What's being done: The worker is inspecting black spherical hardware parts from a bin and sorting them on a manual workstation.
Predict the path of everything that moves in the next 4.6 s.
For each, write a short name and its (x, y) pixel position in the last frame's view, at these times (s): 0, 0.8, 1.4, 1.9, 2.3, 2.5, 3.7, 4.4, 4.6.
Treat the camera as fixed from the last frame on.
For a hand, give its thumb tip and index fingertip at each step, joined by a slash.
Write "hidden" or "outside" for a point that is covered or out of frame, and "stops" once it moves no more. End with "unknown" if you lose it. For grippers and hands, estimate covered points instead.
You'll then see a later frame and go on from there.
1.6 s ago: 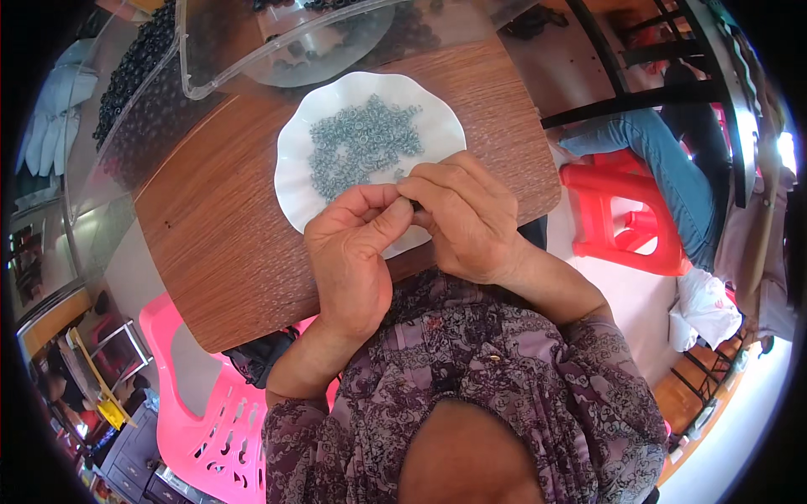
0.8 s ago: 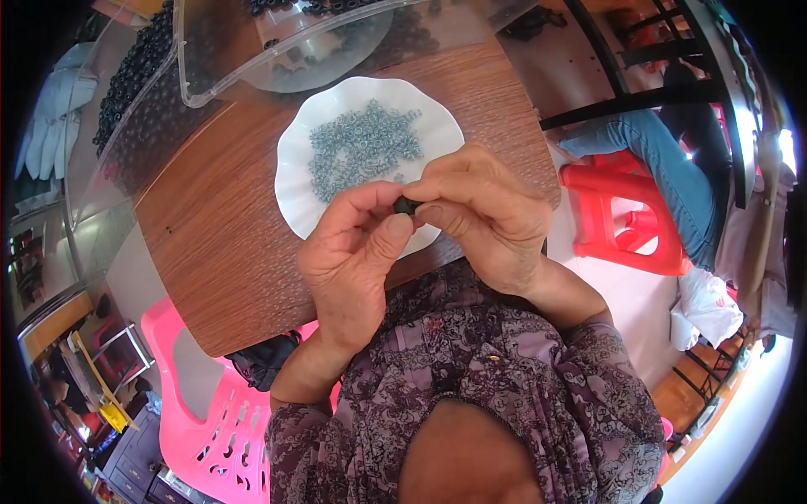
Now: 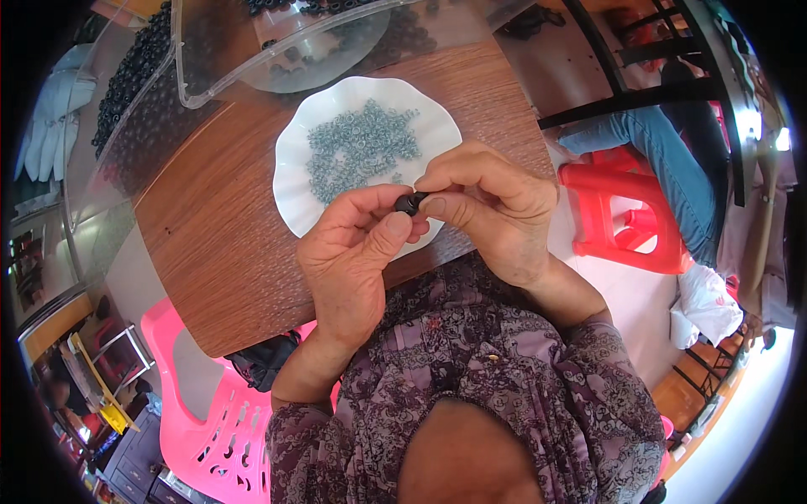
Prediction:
left hand: (403, 216)/(401, 190) (401, 206)/(406, 192) (396, 201)/(403, 188) (399, 204)/(405, 190) (371, 196)/(400, 192) (382, 198)/(402, 195) (75, 142)/(64, 125) (381, 199)/(374, 190) (380, 197)/(372, 195)
right hand: (433, 206)/(425, 183) (426, 205)/(416, 189) (417, 217)/(416, 179) (418, 214)/(421, 189) (410, 217)/(423, 189) (401, 213)/(409, 186) (392, 198)/(377, 189) (397, 208)/(399, 189) (395, 210)/(397, 192)

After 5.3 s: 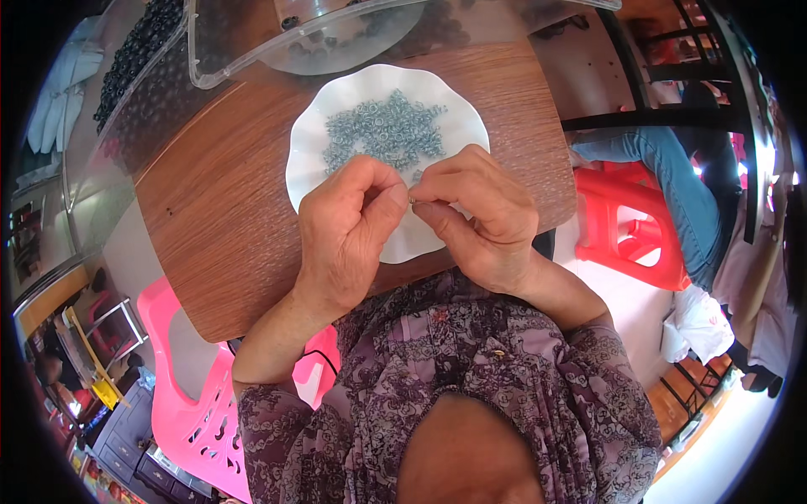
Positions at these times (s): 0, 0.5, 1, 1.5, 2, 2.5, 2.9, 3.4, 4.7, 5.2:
black spherical cord stopper: hidden hidden hidden hidden hidden hidden hidden hidden (321, 98) (385, 197)
left hand: (400, 189)/(393, 191) (397, 190)/(387, 202) (399, 195)/(389, 219) (400, 185)/(390, 219) (404, 197)/(409, 204) (401, 210)/(406, 190) (268, 20)/(258, 9) outside (299, 77)/(349, 57) (372, 206)/(392, 165)
right hand: (426, 204)/(424, 191) (430, 215)/(423, 203) (428, 219)/(427, 206) (435, 211)/(436, 194) (431, 199)/(434, 185) (448, 189)/(449, 178) (438, 190)/(432, 177) (442, 193)/(439, 176) (452, 204)/(450, 191) (452, 218)/(460, 198)

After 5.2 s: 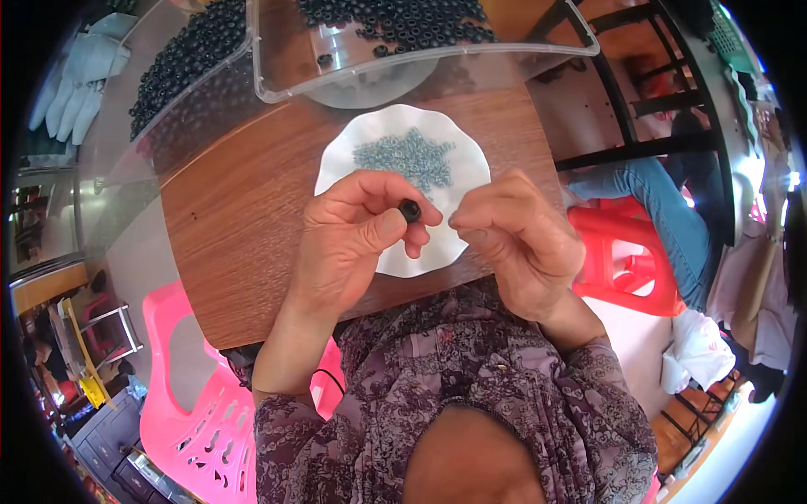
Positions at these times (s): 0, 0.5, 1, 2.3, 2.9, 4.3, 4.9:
black spherical cord stopper: (409, 210) (429, 221) (435, 221) (417, 210) (407, 194) (459, 239) (461, 237)
small metal spring: hidden (440, 220) (444, 215) (421, 211) (409, 193) hidden hidden
small black plunger insert: hidden hidden hidden hidden (443, 125) (468, 238) (469, 234)
left hand: (400, 216)/(414, 187) (429, 232)/(425, 204) (432, 229)/(429, 204) (413, 216)/(420, 203) (405, 202)/(409, 181) (453, 241)/(458, 224) (452, 236)/(457, 224)
right hand: (461, 230)/(467, 212) (445, 234)/(452, 216) (444, 230)/(452, 212) (374, 78)/(359, 83) (462, 135)/(456, 106) (473, 242)/(475, 225) (473, 246)/(470, 222)

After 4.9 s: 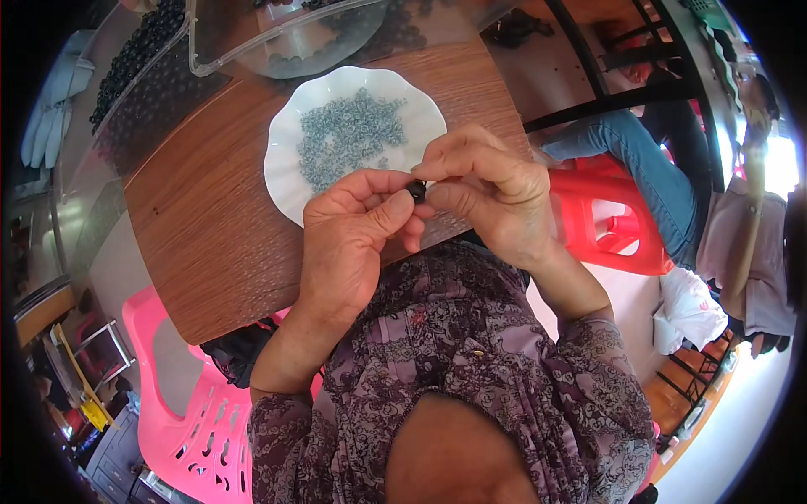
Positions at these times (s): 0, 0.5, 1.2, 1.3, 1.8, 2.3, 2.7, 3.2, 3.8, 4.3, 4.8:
black spherical cord stopper: (415, 192) (410, 191) (405, 181) (404, 178) (396, 173) (392, 173) (390, 173) (393, 176) (390, 169) (385, 181) (369, 185)
small black plunger insert: (424, 188) (414, 183) hidden hidden hidden hidden hidden hidden (391, 170) (386, 182) hidden
left hand: (405, 191)/(411, 180) (401, 188)/(407, 179) (392, 178)/(401, 173) (392, 174)/(398, 169) (389, 174)/(387, 146) (383, 172)/(380, 145) (380, 174)/(377, 144) (384, 174)/(382, 137) (391, 193)/(377, 138) (404, 203)/(379, 149) (375, 199)/(356, 146)
right hand: (430, 201)/(422, 174) (415, 199)/(421, 167) (409, 191)/(409, 160) (407, 187)/(408, 157) (401, 186)/(401, 152) (390, 188)/(389, 152) (390, 188)/(392, 151) (389, 183)/(395, 152) (385, 181)/(394, 147) (377, 193)/(383, 160) (373, 196)/(373, 160)

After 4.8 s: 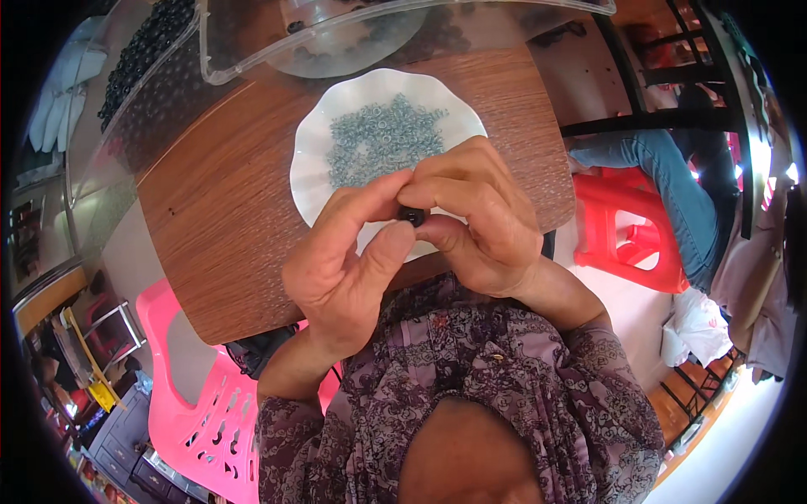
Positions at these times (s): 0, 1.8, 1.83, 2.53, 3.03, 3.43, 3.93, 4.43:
left hand: (417, 230)/(398, 170) (399, 214)/(419, 210) (398, 213)/(418, 208) (381, 204)/(401, 192) (378, 214)/(399, 209) (395, 206)/(410, 193) (412, 220)/(411, 205) (412, 217)/(410, 209)
right hand: (413, 225)/(418, 190) (403, 232)/(415, 194) (402, 232)/(415, 194) (398, 220)/(408, 185) (394, 241)/(407, 204) (411, 217)/(413, 182) (432, 215)/(435, 197) (424, 208)/(431, 198)

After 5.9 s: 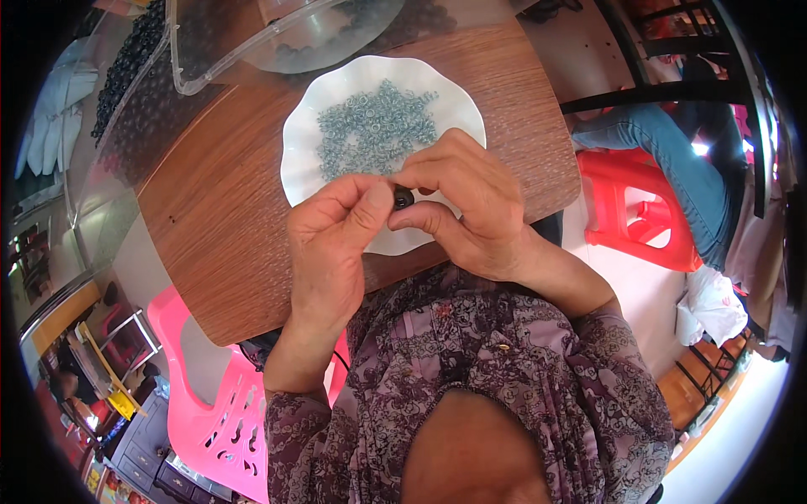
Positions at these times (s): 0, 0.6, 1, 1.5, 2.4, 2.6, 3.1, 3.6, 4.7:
black spherical cord stopper: (401, 198) (409, 200) (410, 196) (376, 191) hidden hidden hidden hidden hidden
left hand: (376, 184)/(396, 185) (376, 191)/(400, 189) (377, 188)/(403, 186) (366, 195)/(374, 180) (152, 103)/(134, 76) (303, 166)/(302, 143) (318, 156)/(316, 143) (324, 153)/(317, 155) (324, 141)/(329, 122)
right hand: (399, 220)/(406, 179) (399, 224)/(413, 183) (401, 215)/(419, 183) (390, 218)/(385, 175) unknown

